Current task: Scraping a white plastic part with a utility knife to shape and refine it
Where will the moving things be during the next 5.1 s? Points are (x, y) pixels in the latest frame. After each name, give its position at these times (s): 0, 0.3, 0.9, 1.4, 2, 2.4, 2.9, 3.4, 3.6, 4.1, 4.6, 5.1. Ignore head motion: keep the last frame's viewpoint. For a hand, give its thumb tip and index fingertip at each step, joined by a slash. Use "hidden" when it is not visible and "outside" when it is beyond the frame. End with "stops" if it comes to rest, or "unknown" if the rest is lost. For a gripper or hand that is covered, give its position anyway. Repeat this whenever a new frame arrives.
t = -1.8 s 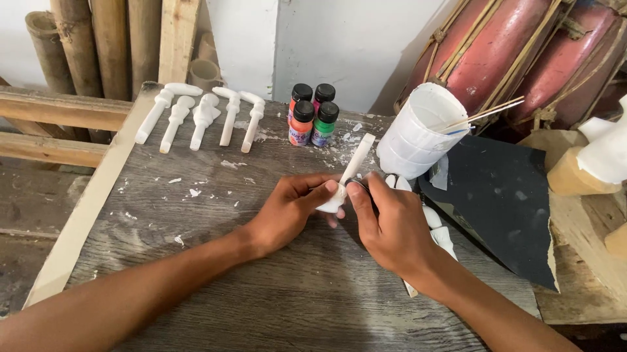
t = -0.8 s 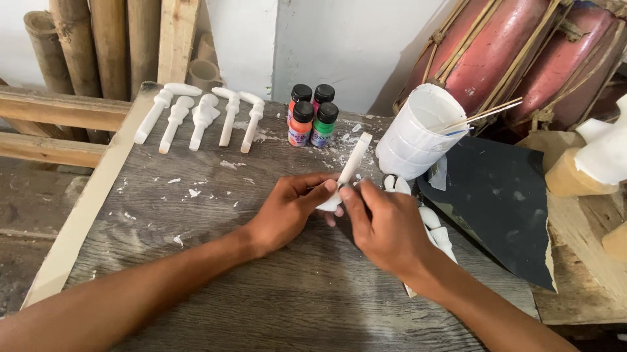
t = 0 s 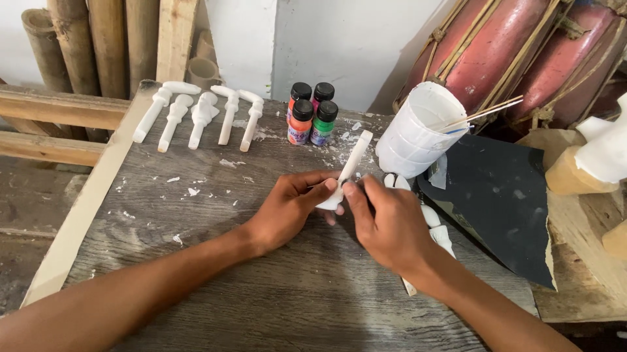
right hand: (351, 188)/(358, 206) (344, 193)/(357, 206) (339, 193)/(352, 210) (340, 193)/(351, 205) (345, 191)/(355, 201) (345, 193)/(355, 201) (343, 193)/(357, 210) (344, 194)/(355, 210) (345, 187)/(353, 206) (341, 192)/(351, 212) stops

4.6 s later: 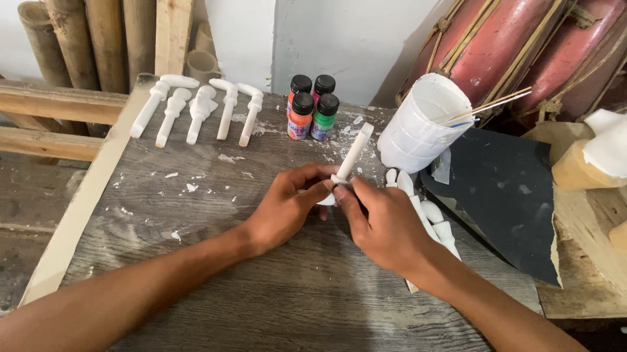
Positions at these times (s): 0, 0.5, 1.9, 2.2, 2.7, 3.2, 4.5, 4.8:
small folded piece of dark sandpaper: (349, 188) (350, 188) (351, 186) (353, 181) (360, 181) (352, 178) (352, 182) (349, 187)
right hand: (340, 193)/(354, 207) (341, 193)/(355, 205) (344, 190)/(355, 211) (347, 186)/(359, 205) (349, 185)/(363, 212) (348, 179)/(359, 201) (349, 182)/(364, 209) (345, 192)/(354, 218)

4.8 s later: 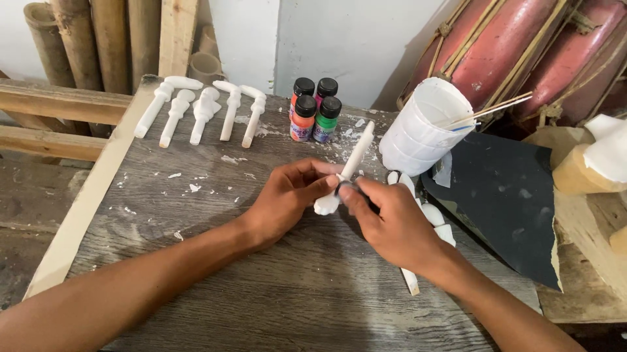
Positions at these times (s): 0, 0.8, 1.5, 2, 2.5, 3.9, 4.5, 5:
small folded piece of dark sandpaper: (350, 187) (354, 180) (353, 180) (355, 182) (356, 179) (356, 179) (368, 173) (359, 170)
right hand: (346, 192)/(355, 218) (348, 180)/(360, 202) (347, 183)/(364, 201) (347, 185)/(364, 196) (349, 184)/(364, 196) (349, 185)/(365, 195) (371, 176)/(371, 188) (359, 175)/(364, 185)

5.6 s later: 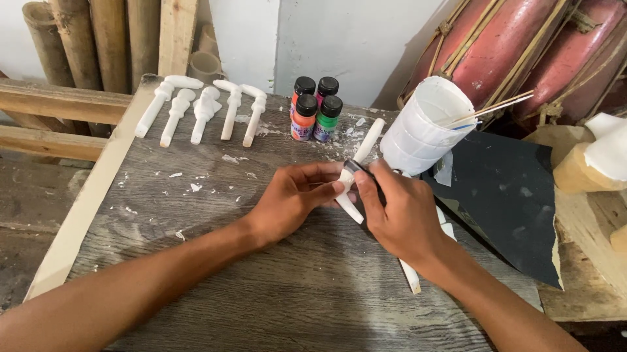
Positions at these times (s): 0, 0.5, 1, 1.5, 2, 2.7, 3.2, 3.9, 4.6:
right hand: (359, 177)/(367, 183) (363, 172)/(376, 186) (349, 183)/(366, 193) (352, 177)/(375, 205) (360, 172)/(381, 201) (359, 172)/(387, 204) (363, 165)/(383, 197) (362, 170)/(383, 200) (356, 177)/(377, 206)

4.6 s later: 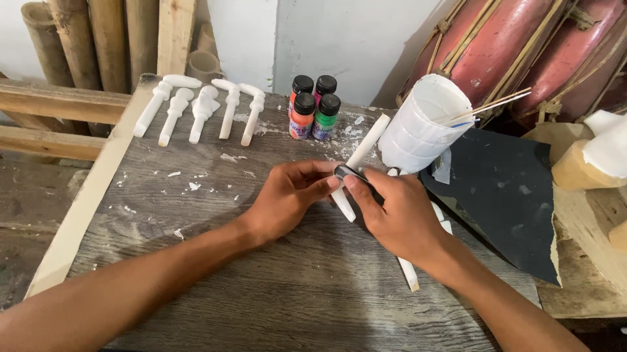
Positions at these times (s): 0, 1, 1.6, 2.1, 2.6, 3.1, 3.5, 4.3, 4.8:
small folded piece of dark sandpaper: (351, 174) (355, 169) (360, 164) (357, 167) (355, 177) (351, 187) (347, 190) (350, 190) (356, 186)
left hand: (339, 179)/(343, 167) (338, 175)/(348, 166) (333, 175)/(341, 157) (340, 187)/(341, 162) (345, 192)/(339, 157) (340, 194)/(337, 157) (343, 196)/(344, 169) (344, 205)/(344, 172) (343, 197)/(339, 167)
right hand: (352, 175)/(373, 204) (350, 171)/(378, 199) (360, 168)/(382, 196) (355, 170)/(378, 199) (354, 181)/(369, 193) (342, 188)/(362, 201) (341, 191)/(352, 206) (343, 192)/(365, 203) (350, 187)/(374, 199)

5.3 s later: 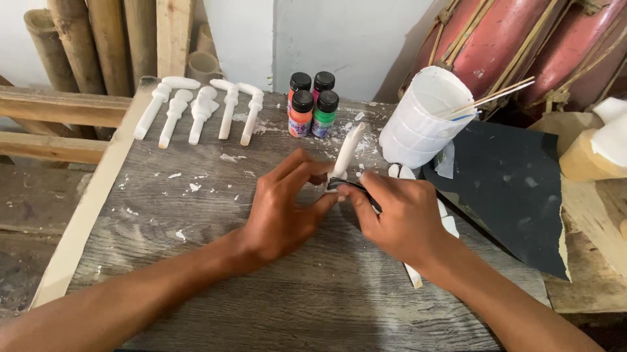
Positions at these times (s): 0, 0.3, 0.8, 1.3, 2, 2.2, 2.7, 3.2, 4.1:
white carved L-shaped part: (341, 166) (349, 171) (331, 151) (331, 154) (341, 169) (344, 173) stops
small folded piece of dark sandpaper: (351, 186) (344, 189) (370, 170) (358, 177) (353, 193) (354, 197) (350, 203) stops
left hand: (340, 193)/(336, 171) (340, 200)/(341, 175) (340, 180)/(329, 150) (333, 178)/(328, 148) (340, 187)/(331, 169) (340, 188)/(337, 175) stops
right hand: (344, 185)/(369, 198) (336, 191)/(364, 208) (363, 171)/(383, 184) (358, 174)/(348, 165) (359, 183)/(356, 189) (359, 185)/(354, 189) (358, 197)/(355, 206) (365, 198)/(356, 203) (364, 191)/(353, 198)

